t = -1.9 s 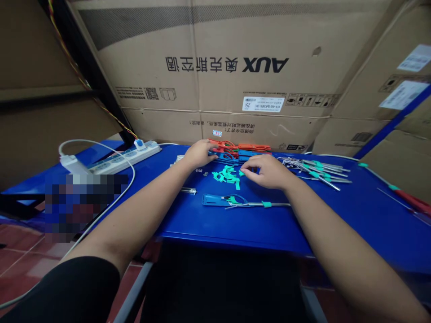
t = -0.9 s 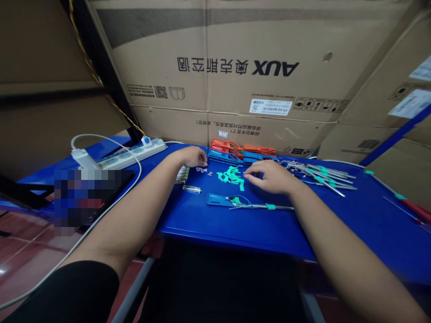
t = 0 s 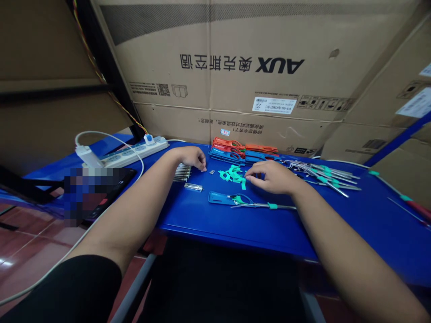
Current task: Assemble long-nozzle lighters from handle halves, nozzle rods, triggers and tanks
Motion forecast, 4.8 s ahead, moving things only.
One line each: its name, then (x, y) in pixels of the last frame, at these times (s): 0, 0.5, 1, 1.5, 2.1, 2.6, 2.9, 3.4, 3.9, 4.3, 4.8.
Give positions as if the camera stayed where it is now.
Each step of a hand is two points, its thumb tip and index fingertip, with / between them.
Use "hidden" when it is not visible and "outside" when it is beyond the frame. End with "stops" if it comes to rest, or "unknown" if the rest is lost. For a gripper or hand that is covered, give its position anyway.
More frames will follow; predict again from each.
clear lighter fuel tank: (193, 187) (193, 187) (193, 187) (193, 187) (191, 185) (209, 175) (233, 173) stops
tiny pale plastic valve piece: hidden (202, 166) (222, 159) (236, 166) (251, 162) (247, 162) (245, 164) (244, 166) (245, 165) (245, 166) (243, 170)
left hand: (205, 171)/(203, 170) (203, 167)/(203, 165) (223, 163)/(232, 155) (239, 166)/(244, 157) (201, 192)/(201, 183) (211, 180)/(209, 176) (238, 179)/(240, 176) (244, 176)/(243, 173) (242, 173)/(247, 170) (241, 172)/(246, 168) (238, 170)/(244, 170)
right hand: (248, 179)/(245, 180) (248, 179)/(245, 180) (239, 174)/(232, 165) (238, 167)/(235, 168) (253, 167)/(251, 167) (247, 163)/(247, 167) (245, 164)/(245, 166) (247, 163)/(245, 164) (250, 163)/(249, 166) (249, 164)/(249, 168) (247, 169)/(245, 173)

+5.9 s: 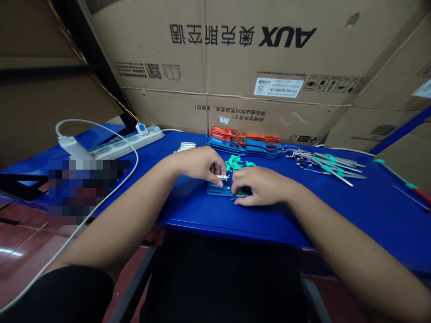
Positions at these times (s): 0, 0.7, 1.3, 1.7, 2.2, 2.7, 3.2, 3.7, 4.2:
clear lighter fuel tank: (220, 177) (224, 186) (224, 185) (223, 186) (223, 186) (223, 185) (223, 185) (224, 185) (221, 188)
tiny pale plastic valve piece: (227, 178) (229, 186) (229, 185) (229, 186) (229, 186) (229, 185) (229, 185) (229, 185) (227, 188)
left hand: (221, 185)/(223, 179) (221, 194)/(224, 188) stops
right hand: (238, 201)/(235, 199) (238, 190)/(237, 192) (238, 190)/(237, 192) (238, 190)/(236, 192) (239, 189)/(236, 192) (238, 189)/(237, 192) (237, 189)/(234, 194) stops

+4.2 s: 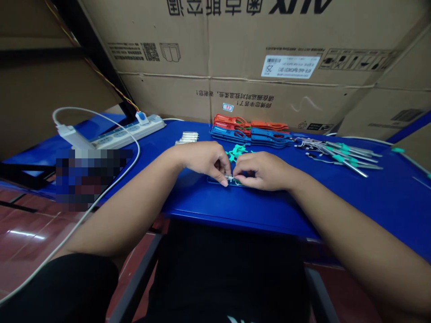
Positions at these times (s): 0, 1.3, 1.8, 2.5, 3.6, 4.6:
metal nozzle rod with green collar: hidden hidden hidden (263, 183) hidden (245, 183)
clear lighter fuel tank: (225, 179) (216, 181) stops
left hand: (226, 183)/(227, 179) (225, 181)/(221, 173) (225, 183)/(219, 175) (218, 180)/(217, 173) (220, 182)/(231, 184) (220, 181)/(231, 184)
right hand: (239, 179)/(236, 181) (239, 179)/(235, 180) (238, 186)/(233, 185) (252, 183)/(248, 184) (251, 183)/(250, 183) (251, 187)/(245, 188)

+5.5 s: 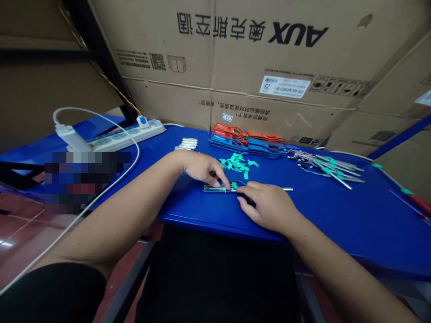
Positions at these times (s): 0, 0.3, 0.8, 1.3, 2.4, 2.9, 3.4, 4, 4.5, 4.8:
blue lighter handle half with green trigger: (225, 189) (225, 189) (225, 189) (225, 189) (225, 189) (225, 189) (225, 189) (225, 189) (233, 189) (235, 189)
metal nozzle rod with green collar: (286, 189) (286, 188) (269, 189) (265, 191) (272, 193) (272, 193) hidden hidden hidden (269, 192)
blue lighter handle cover half: hidden hidden hidden hidden (247, 145) (243, 162) (232, 174) (227, 183) (229, 186) (230, 187)
left hand: (218, 188)/(229, 191) (219, 189)/(228, 191) (217, 189)/(223, 183) (218, 187)/(224, 183) (228, 143)/(225, 145) (244, 164)/(242, 157) (232, 125)/(231, 145) (228, 173)/(225, 173) (226, 183)/(225, 184) (233, 185)/(228, 182)
right hand: (241, 198)/(237, 194) (242, 199)/(238, 193) (275, 177)/(272, 179) (259, 191)/(256, 194) (273, 149)/(270, 150) (259, 158)/(256, 161) (243, 181)/(238, 169) (238, 193)/(230, 182) (242, 187)/(239, 179) (273, 199)/(271, 192)

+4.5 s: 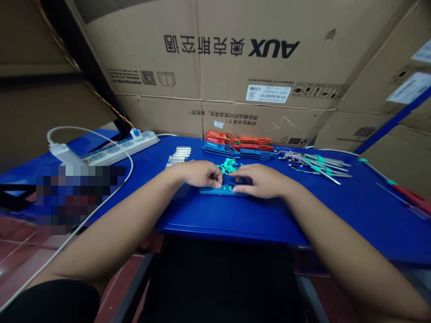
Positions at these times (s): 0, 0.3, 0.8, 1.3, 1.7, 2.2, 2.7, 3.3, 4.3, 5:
blue lighter handle half with green trigger: (223, 194) (225, 193) (238, 179) (235, 174) (234, 169) (233, 169) (226, 179) (235, 161) hidden (274, 161)
metal nozzle rod with green collar: hidden (263, 194) hidden hidden hidden hidden hidden (240, 104) hidden (238, 144)
blue lighter handle cover half: (224, 190) (225, 191) (236, 176) (234, 172) (234, 167) (233, 167) (226, 178) (236, 161) hidden (274, 163)
left hand: (220, 188)/(219, 189) (226, 190)/(222, 187) (237, 182)/(229, 180) (231, 175)/(229, 177) (232, 171)/(223, 171) (233, 170)/(224, 169) (235, 163)/(229, 178) (237, 150)/(232, 151) (113, 96)/(138, 106) (203, 168)/(202, 167)
right hand: (235, 190)/(232, 183) (266, 200)/(264, 193) (253, 179)/(248, 179) (245, 176)/(239, 173) (247, 171)/(240, 168) (246, 172)/(238, 169) (244, 176)/(240, 174) (232, 166)/(236, 152) unknown

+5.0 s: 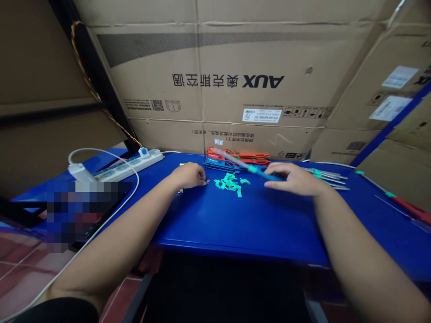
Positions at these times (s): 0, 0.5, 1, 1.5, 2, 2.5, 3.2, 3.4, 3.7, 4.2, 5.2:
blue lighter handle half with green trigger: (271, 177) (254, 209) (233, 207) (236, 207) (245, 204) (220, 216) (220, 213) stops
metal nozzle rod with green collar: (237, 161) (217, 203) (200, 212) (203, 212) (210, 210) (190, 214) (169, 194) (169, 194) (169, 194) (159, 200) (151, 207)
blue lighter handle cover half: (271, 179) (254, 211) (233, 210) (236, 210) (245, 206) (220, 219) (220, 216) stops
tiny metal part: (207, 181) (207, 182) (208, 181) (235, 185) (262, 168) (251, 181) (243, 177) (244, 181) (246, 186) (239, 209) (237, 206)
left hand: (205, 184)/(204, 182) (204, 183)/(205, 185) (204, 181)/(206, 182) (235, 188)/(234, 190) (253, 197)/(250, 190) (231, 223)/(231, 211) (246, 179)/(245, 185) (244, 182)/(243, 189) (240, 197)/(242, 194) (229, 224)/(232, 212) (231, 223)/(234, 211)
right hand: (265, 186)/(262, 180) (258, 218)/(247, 210) (238, 203)/(231, 192) (239, 190)/(236, 188) (262, 171)/(261, 173) (251, 182)/(251, 184) (248, 180)/(243, 180) (247, 181)/(243, 183) (248, 187)/(247, 188) (243, 211)/(241, 214) (243, 209)/(240, 212)

